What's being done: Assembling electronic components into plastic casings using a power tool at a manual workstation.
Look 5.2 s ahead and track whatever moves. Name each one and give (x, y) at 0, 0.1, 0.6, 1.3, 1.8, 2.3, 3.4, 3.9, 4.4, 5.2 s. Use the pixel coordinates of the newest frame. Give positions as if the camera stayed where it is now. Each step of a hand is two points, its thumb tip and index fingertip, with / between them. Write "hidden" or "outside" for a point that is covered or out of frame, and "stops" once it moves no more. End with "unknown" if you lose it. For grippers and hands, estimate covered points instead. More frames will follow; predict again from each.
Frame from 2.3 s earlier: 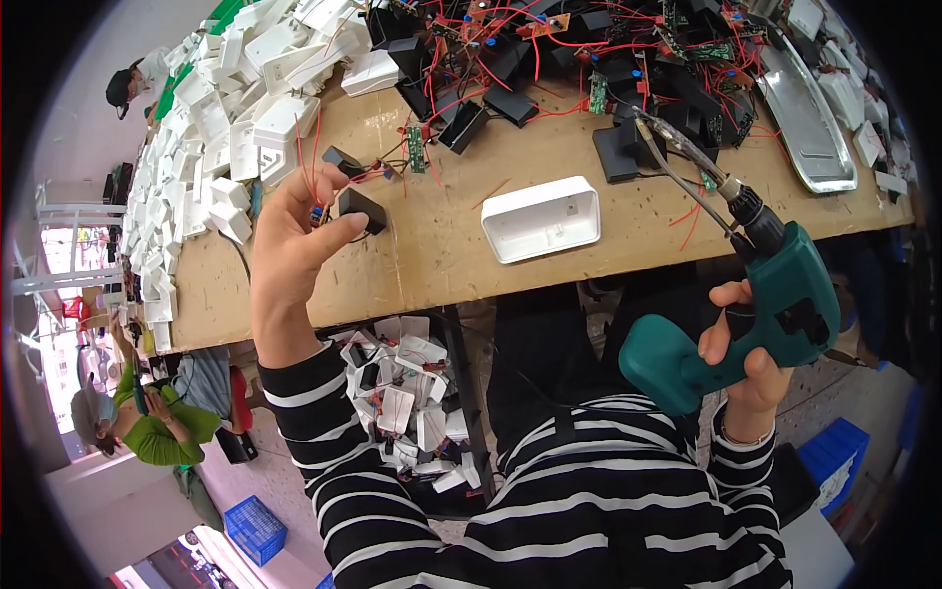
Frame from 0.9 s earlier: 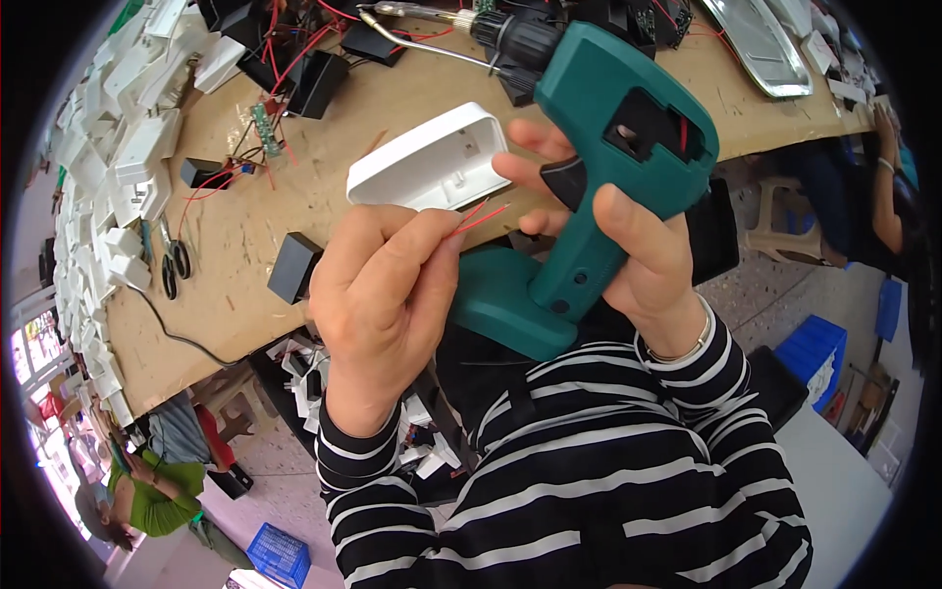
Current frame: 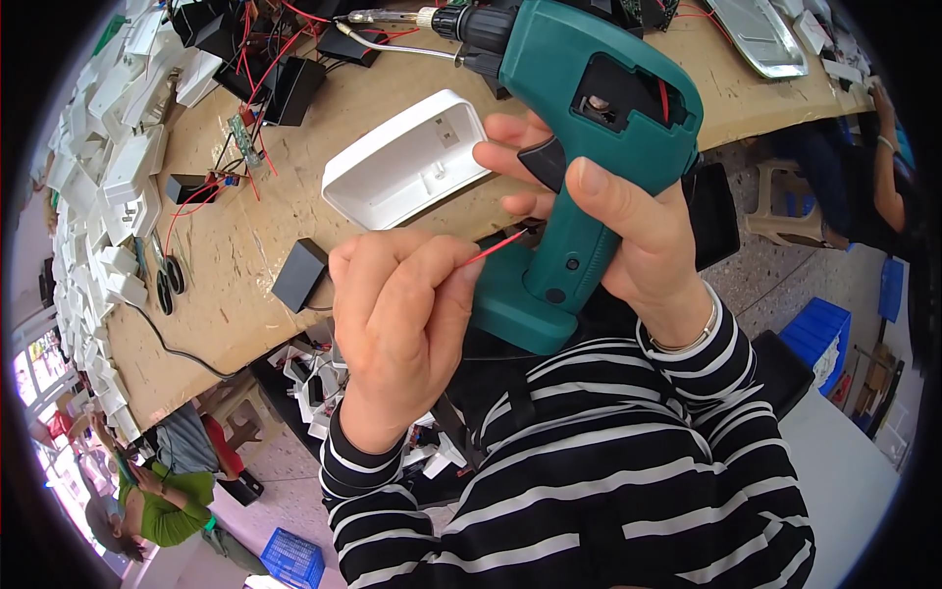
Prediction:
teal soldering gun: (589, 125) (583, 123) (727, 235) (693, 299) (684, 288) (680, 249) (675, 238) (672, 240) (676, 242) (709, 268)
white plastic casing: (406, 159) (406, 159) (402, 149) (415, 135) (417, 133) (417, 131) (420, 129) stops
black module with circuit board and red wires: (302, 275) (310, 276) (286, 286) (296, 277) stops
left hand: (467, 263)/(462, 250) (471, 261)/(465, 247) (412, 196)/(405, 181) (420, 160)/(412, 148) stops
right hand: (581, 156)/(530, 95) (577, 146)/(525, 91) (712, 328)/(674, 205) (660, 395)/(642, 287) (652, 378)/(635, 268) (644, 341)/(653, 212) (639, 340)/(649, 245) (630, 337)/(642, 257) (633, 344)/(646, 244) (667, 368)/(678, 222)

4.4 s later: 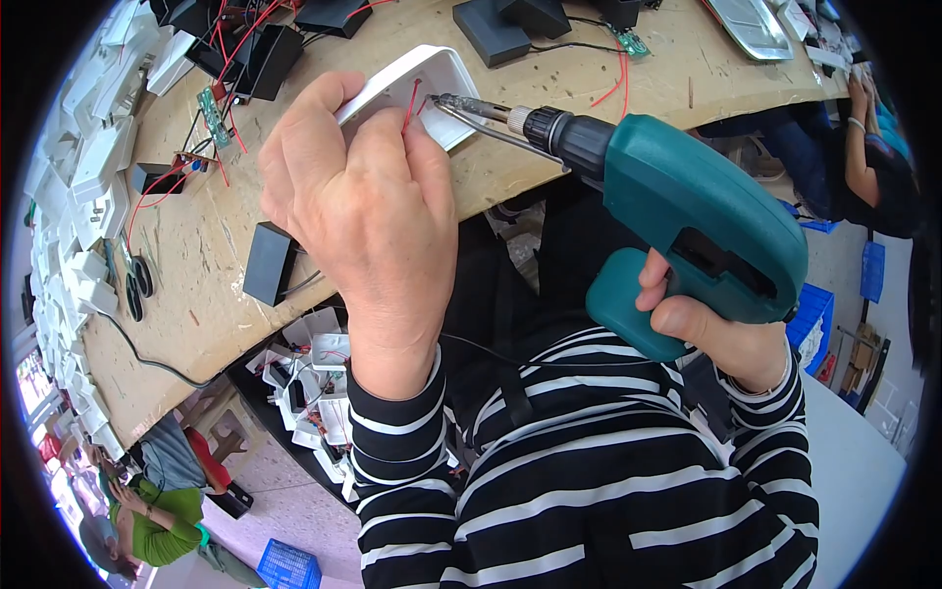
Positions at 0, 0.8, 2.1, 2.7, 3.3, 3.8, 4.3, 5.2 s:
teal soldering gun: (686, 214) (722, 239) (725, 248) (699, 230) (689, 205) (683, 195) (684, 199) (692, 205)
black module with circuit board and red wires: (269, 265) (270, 266) (266, 288) (269, 267) stops
right hand: (647, 322)/(652, 217) (687, 345)/(684, 194) (697, 356)/(683, 217) (660, 334)/(654, 203) (651, 307)/(646, 179) (648, 307)/(642, 189) (641, 303)/(654, 251) (646, 310)/(649, 229)

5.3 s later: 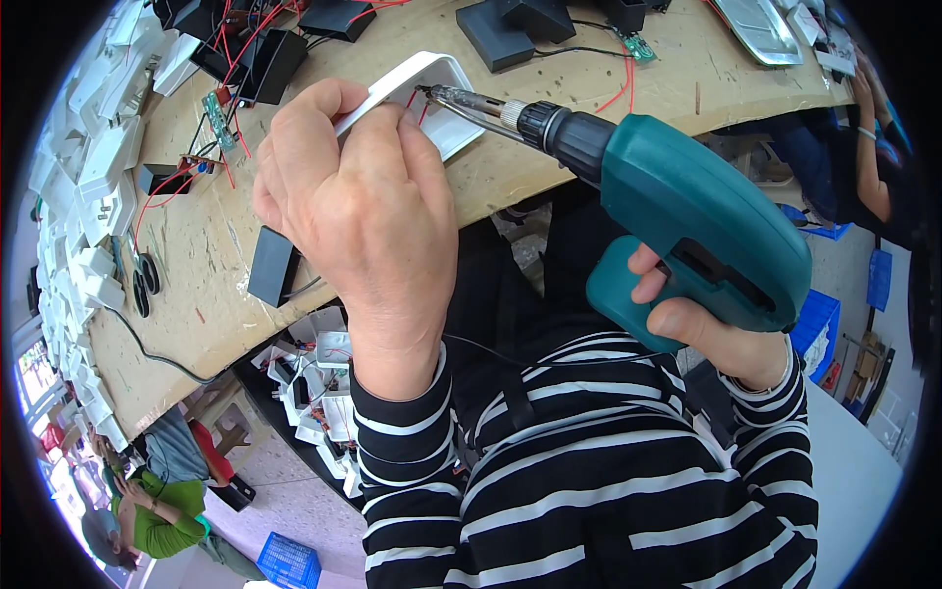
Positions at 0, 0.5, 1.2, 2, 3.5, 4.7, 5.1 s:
teal soldering gun: (689, 215) (703, 233) (786, 226) hidden (746, 138) (760, 178) (739, 183)
white plastic casing: (412, 103) (407, 111) (399, 124) (178, 535) hidden hidden hidden
white plastic casing: hidden hidden hidden hidden (358, 146) (388, 137) (388, 137)
black module with circuit board and red wires: (274, 267) (268, 273) (260, 282) (300, 518) hidden hidden hidden
black module with circuit board and red wires: (165, 178) (165, 178) (165, 178) (165, 178) (165, 178) (167, 225) (190, 228)
right hand: (641, 320)/(649, 240) (659, 337)/(668, 224) (780, 338)/(751, 176) unknown

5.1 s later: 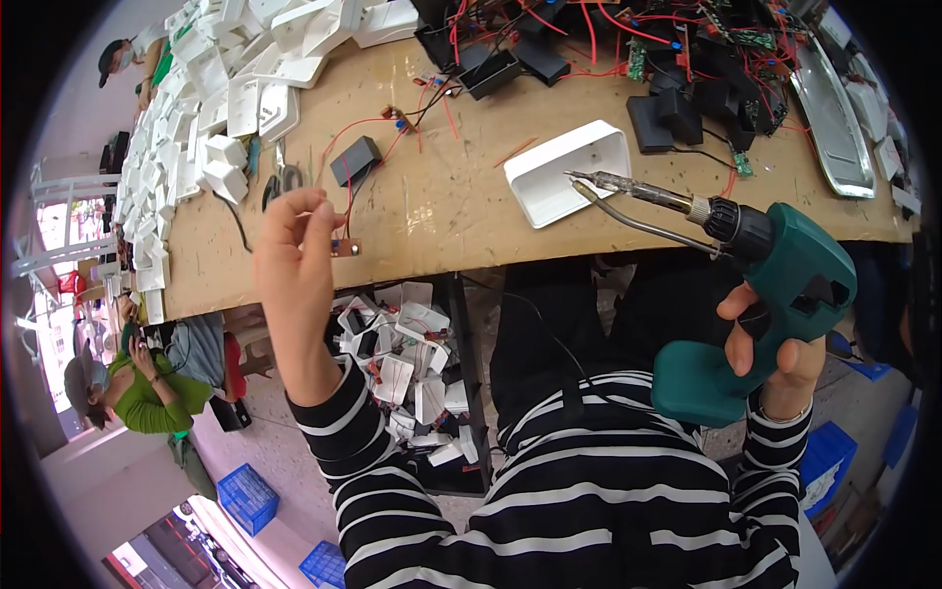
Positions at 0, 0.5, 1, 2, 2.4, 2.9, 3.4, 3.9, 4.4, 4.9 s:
teal soldering gun: (780, 280) (774, 282) (768, 268) (674, 203) (765, 306) (733, 336) (761, 334) (731, 357) (752, 352) (740, 353)
white plastic casing: (567, 172) (567, 172) (567, 172) (567, 172) (567, 172) (543, 164) (552, 167) (554, 164) stops
black module with circuit board and red wires: (355, 165) (355, 168) (377, 161) (425, 186) (425, 182) (421, 173) (420, 191) (421, 196) (420, 197) (426, 213)
left hand: (323, 208)/(324, 199) (384, 223)/(379, 214) (420, 196)/(414, 182) (549, 223)/(547, 211) (542, 212)/(537, 201) (531, 209)/(528, 191) (540, 185)/(535, 176) (541, 178)/(536, 167) (550, 187)/(547, 173) (543, 176)/(539, 171)
right hand: (790, 355)/(746, 256) (780, 359)/(737, 258) (780, 336)/(726, 243) (688, 228)/(645, 159) (755, 373)/(733, 274) (705, 398)/(700, 306) (735, 392)/(732, 301) (687, 419)/(700, 327) (726, 408)/(725, 321) (708, 412)/(715, 324)

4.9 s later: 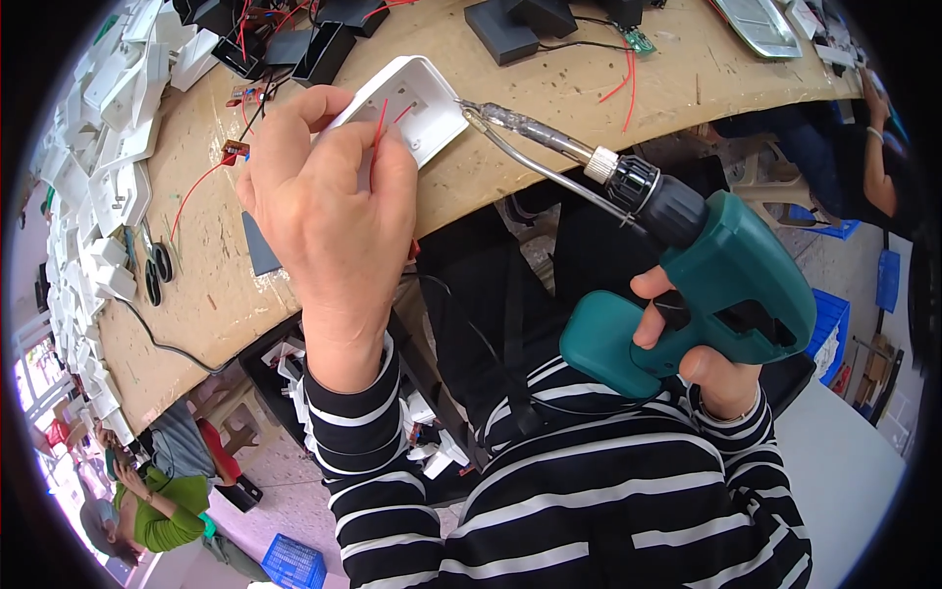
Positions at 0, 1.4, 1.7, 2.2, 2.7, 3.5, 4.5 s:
teal soldering gun: (714, 272) (670, 216) (665, 208) (663, 210) (666, 209) (690, 219) (731, 237)
right hand: (695, 365)/(667, 243) (633, 314)/(637, 186) (631, 313)/(636, 191) (622, 329)/(630, 240) (629, 322)/(630, 218) (648, 334)/(647, 196) (708, 341)/(692, 199)

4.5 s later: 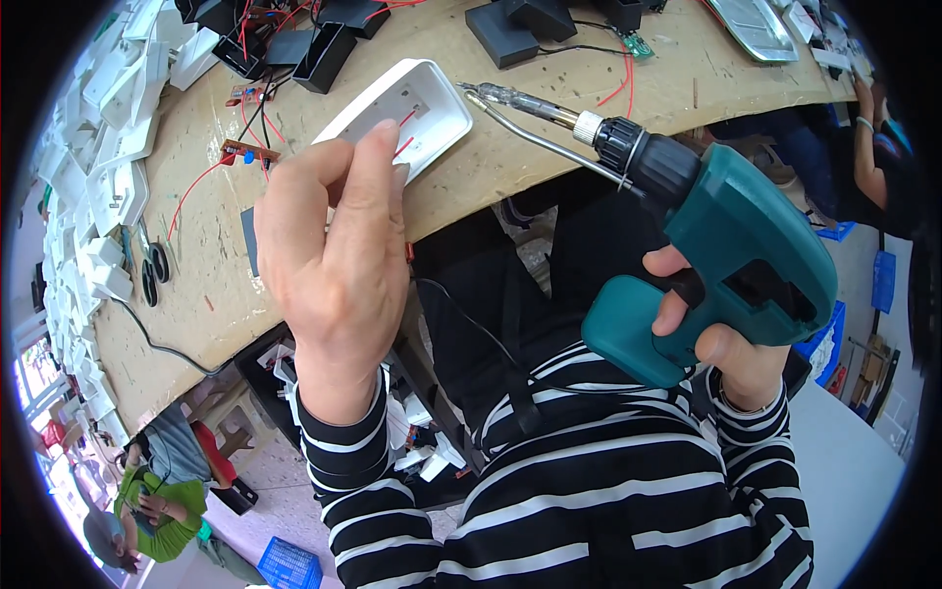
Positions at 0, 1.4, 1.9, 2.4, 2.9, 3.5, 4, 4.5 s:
teal soldering gun: (729, 239) (699, 235) (674, 213) (663, 203) (658, 204) (663, 213) (670, 219) (657, 216)
left hand: (389, 183)/(388, 135) (383, 124)/(381, 116) unknown
right hand: (706, 341)/(690, 202) (652, 347)/(659, 201) (636, 331)/(644, 180) (622, 313)/(628, 187) (621, 310)/(628, 236) (616, 329)/(622, 244) (618, 328)/(621, 235) (615, 322)/(619, 242)

